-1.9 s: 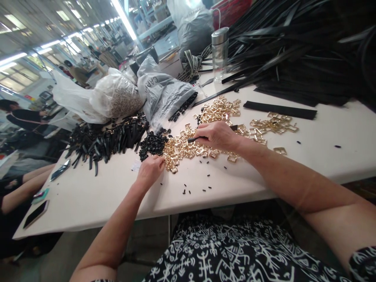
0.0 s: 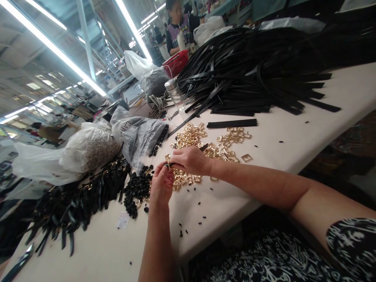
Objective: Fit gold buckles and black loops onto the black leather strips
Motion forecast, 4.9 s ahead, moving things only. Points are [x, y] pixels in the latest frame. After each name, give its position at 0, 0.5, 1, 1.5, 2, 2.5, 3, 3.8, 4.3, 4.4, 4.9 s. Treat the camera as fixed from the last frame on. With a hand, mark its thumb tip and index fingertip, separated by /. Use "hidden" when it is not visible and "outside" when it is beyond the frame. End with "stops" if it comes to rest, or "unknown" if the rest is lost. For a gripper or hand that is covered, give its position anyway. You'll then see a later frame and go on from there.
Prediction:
left hand: [167, 166]/[164, 164] [165, 169]/[162, 166] [169, 168]/[165, 163] [172, 171]/[167, 168] [171, 169]/[170, 167] [174, 171]/[170, 168] [170, 167]/[168, 167] [171, 166]/[168, 167] [172, 168]/[169, 168] [173, 169]/[169, 169] [172, 168]/[172, 162]
right hand: [170, 165]/[174, 165] [175, 168]/[174, 168] [175, 168]/[173, 170] [177, 171]/[176, 173] [176, 170]/[179, 170] [175, 168]/[178, 169] [177, 168]/[181, 171] [175, 167]/[177, 170] [176, 169]/[179, 171] [176, 168]/[180, 170] [176, 166]/[181, 168]

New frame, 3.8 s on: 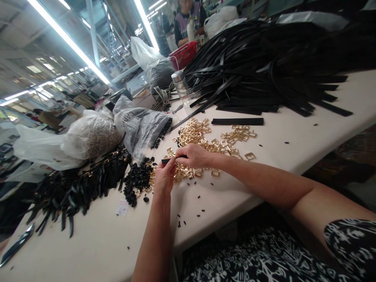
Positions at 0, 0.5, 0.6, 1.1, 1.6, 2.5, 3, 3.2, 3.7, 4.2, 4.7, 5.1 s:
short black leather strip: [177, 157] [177, 158] [178, 159] [178, 159] [180, 159] [170, 145] [170, 139] [166, 147] [164, 157] [169, 148] [167, 154] [168, 154]
small black loop: hidden hidden hidden hidden hidden [169, 143] [171, 141] [166, 147] [165, 157] [168, 147] hidden hidden
gold buckle: [173, 159] [175, 160] [175, 160] [177, 156] [179, 159] [171, 156] [178, 151] [175, 153] [174, 161] [177, 152] [175, 158] [175, 157]
small black loop: hidden hidden hidden hidden hidden hidden hidden hidden [146, 197] [163, 157] [167, 161] [168, 159]
left hand: [174, 159]/[170, 160] [174, 161]/[171, 161] [175, 162]/[171, 162] [175, 161]/[175, 155] [180, 165]/[178, 163] [173, 158]/[172, 157] [146, 159]/[146, 158] [124, 178]/[124, 178] [147, 202]/[148, 201] [161, 160]/[159, 155] [165, 161]/[164, 161] [169, 165]/[165, 157]
right hand: [178, 160]/[180, 163] [178, 162]/[181, 164] [178, 162]/[182, 164] [179, 159]/[183, 162] [180, 156]/[185, 158] [171, 157]/[168, 156] [174, 150]/[174, 151] [172, 157]/[175, 158] [173, 164]/[176, 166] [175, 156]/[177, 157] [174, 161]/[176, 163] [173, 160]/[175, 162]

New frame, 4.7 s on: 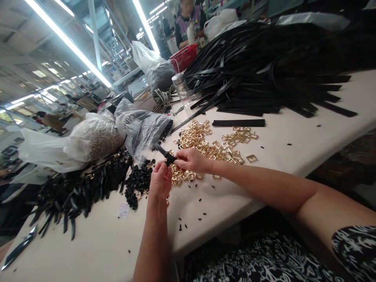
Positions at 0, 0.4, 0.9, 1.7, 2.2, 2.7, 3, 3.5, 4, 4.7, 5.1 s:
left hand: [166, 163]/[164, 163] [169, 167]/[166, 160] [167, 163]/[165, 160] [171, 164]/[169, 162] [169, 163]/[167, 161] [169, 163]/[169, 162] [172, 164]/[170, 162] [174, 165]/[171, 162] [171, 164]/[170, 161] [175, 166]/[174, 162] [174, 164]/[173, 163]

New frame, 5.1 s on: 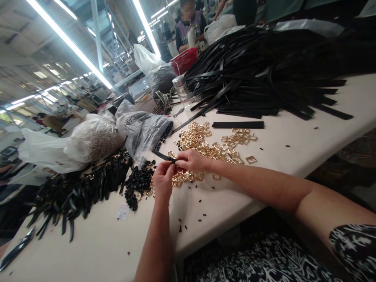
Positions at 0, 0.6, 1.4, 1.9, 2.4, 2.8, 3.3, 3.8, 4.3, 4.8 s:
short black leather strip: [168, 158] [161, 163] [160, 164] [155, 163] hidden hidden hidden hidden hidden hidden
short black leather strip: hidden hidden hidden hidden hidden hidden [235, 128] [203, 135] [179, 155] [186, 147]
left hand: [174, 165]/[173, 164] [170, 163]/[167, 162] [171, 162]/[169, 162] [158, 161]/[158, 164] [111, 166]/[111, 166] [153, 164]/[148, 161] [158, 164]/[156, 160] [164, 163]/[164, 159] [168, 164]/[165, 165] [157, 166]/[158, 156]
right hand: [176, 164]/[178, 167] [178, 163]/[180, 166] [175, 164]/[179, 167] [176, 158]/[173, 153] [191, 128]/[188, 126] [229, 128]/[229, 122] [228, 129]/[226, 126] [196, 131]/[192, 129] [178, 160]/[174, 154] [184, 143]/[176, 146]

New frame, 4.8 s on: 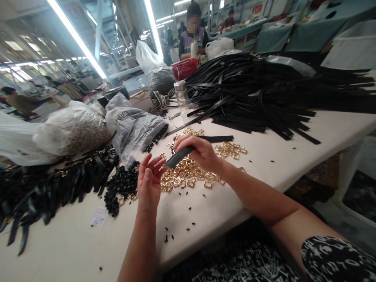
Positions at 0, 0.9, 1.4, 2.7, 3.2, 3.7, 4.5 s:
short black leather strip: [186, 151] [174, 157] [180, 162] [178, 163] [176, 165] [179, 158] [176, 158]
left hand: [152, 167]/[152, 157] [167, 169]/[166, 167] [167, 166]/[167, 169] [160, 166]/[164, 171] [165, 166]/[168, 169] [139, 165]/[139, 165] [151, 164]/[151, 164]
right hand: [185, 146]/[175, 148] [174, 159]/[171, 159] [173, 168]/[173, 163] [175, 164]/[178, 164] [172, 168]/[172, 165] [176, 158]/[179, 159] [176, 159]/[178, 159]

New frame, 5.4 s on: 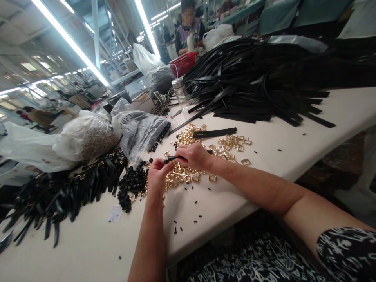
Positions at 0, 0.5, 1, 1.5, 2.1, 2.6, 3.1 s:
small black loop: [167, 161] [169, 156] [168, 158] [175, 161] hidden hidden hidden
left hand: [172, 163]/[165, 164] [167, 158]/[167, 160] [166, 159]/[167, 160] [174, 163]/[172, 159] [176, 161]/[174, 161] [174, 160]/[175, 164] [173, 161]/[172, 163]
right hand: [176, 158]/[178, 158] [176, 155]/[179, 156] [175, 157]/[180, 158] [175, 160]/[180, 160] [175, 157]/[172, 153] [180, 162]/[184, 161] [175, 162]/[179, 160]

